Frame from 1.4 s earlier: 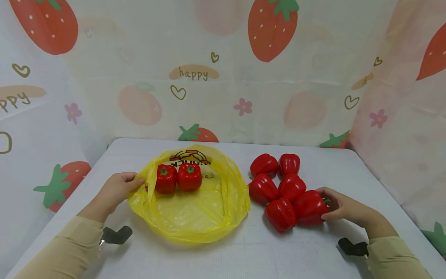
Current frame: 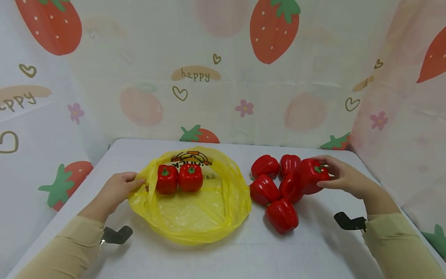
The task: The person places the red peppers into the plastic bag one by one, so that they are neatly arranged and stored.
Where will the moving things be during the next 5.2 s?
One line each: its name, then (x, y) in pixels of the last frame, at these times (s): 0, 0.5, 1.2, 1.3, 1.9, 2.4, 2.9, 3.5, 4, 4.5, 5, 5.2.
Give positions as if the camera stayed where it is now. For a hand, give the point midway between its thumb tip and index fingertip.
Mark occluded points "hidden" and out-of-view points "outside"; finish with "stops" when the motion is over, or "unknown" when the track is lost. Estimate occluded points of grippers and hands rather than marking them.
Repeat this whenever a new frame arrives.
red bell pepper: (311, 176) (288, 164) (246, 152) (238, 153) (202, 161) (179, 173) (171, 185) (170, 199) (170, 204) (172, 208) (171, 207) (168, 204)
right hand: (305, 170) (284, 159) (244, 148) (237, 148) (202, 156) (180, 167) (171, 178) (170, 192) (170, 197) stops

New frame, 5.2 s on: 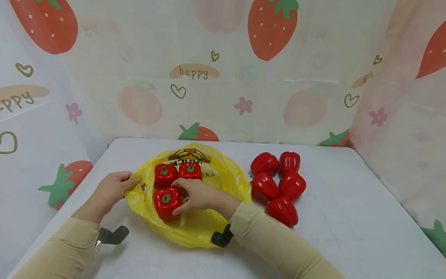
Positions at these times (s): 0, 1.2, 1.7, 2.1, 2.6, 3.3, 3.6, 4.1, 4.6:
right hand: (172, 197) (171, 198) (172, 197) (176, 192) (181, 183) (205, 161) (220, 157) (251, 156) (280, 160)

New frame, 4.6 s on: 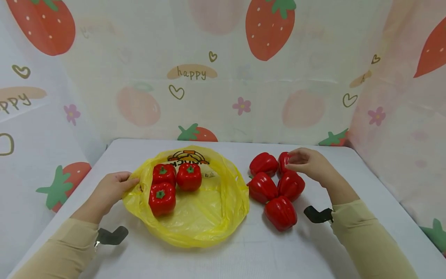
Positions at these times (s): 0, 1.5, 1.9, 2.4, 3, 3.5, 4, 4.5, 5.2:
red bell pepper: (291, 185) (291, 186) (292, 186) (298, 179) (289, 167) (268, 161) (239, 160) (214, 168) (189, 179)
right hand: (279, 160) (284, 183) (286, 179) (292, 171) (283, 159) (264, 154) (238, 155) (213, 161) (190, 171)

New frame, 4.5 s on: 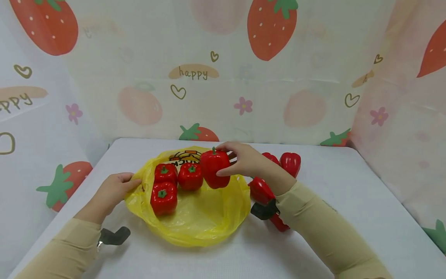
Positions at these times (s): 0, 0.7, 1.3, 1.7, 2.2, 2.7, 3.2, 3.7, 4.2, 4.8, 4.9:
red bell pepper: (215, 168) (191, 179) (187, 184) (189, 186) (188, 189) (188, 192) (191, 193) (191, 196) stops
right hand: (214, 161) (192, 171) (188, 177) (188, 178) (188, 183) (188, 185) (191, 188) (191, 190) stops

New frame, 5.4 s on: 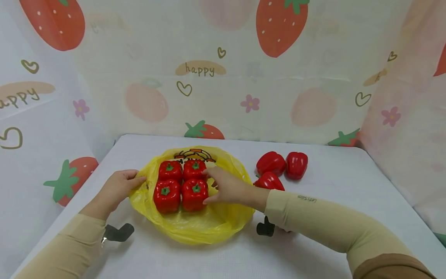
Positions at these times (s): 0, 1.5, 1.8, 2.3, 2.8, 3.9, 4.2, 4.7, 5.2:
red bell pepper: (288, 218) (288, 218) (288, 218) (288, 218) (288, 218) (295, 216) (294, 215) (294, 214) (291, 206)
right hand: (201, 184) (254, 161) (267, 165) (276, 180) (276, 197) (280, 204) (278, 207) (281, 208) (279, 198)

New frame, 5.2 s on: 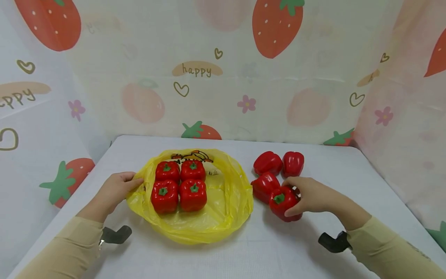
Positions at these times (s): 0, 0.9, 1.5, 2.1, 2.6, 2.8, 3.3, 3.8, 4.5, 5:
red bell pepper: (286, 203) (271, 173) (239, 178) (210, 193) (195, 213) (190, 217) (178, 223) (177, 221) (169, 221) (170, 220)
right hand: (276, 197) (266, 171) (236, 174) (208, 189) (194, 209) (190, 213) (180, 220) (179, 216) (173, 217) (178, 212)

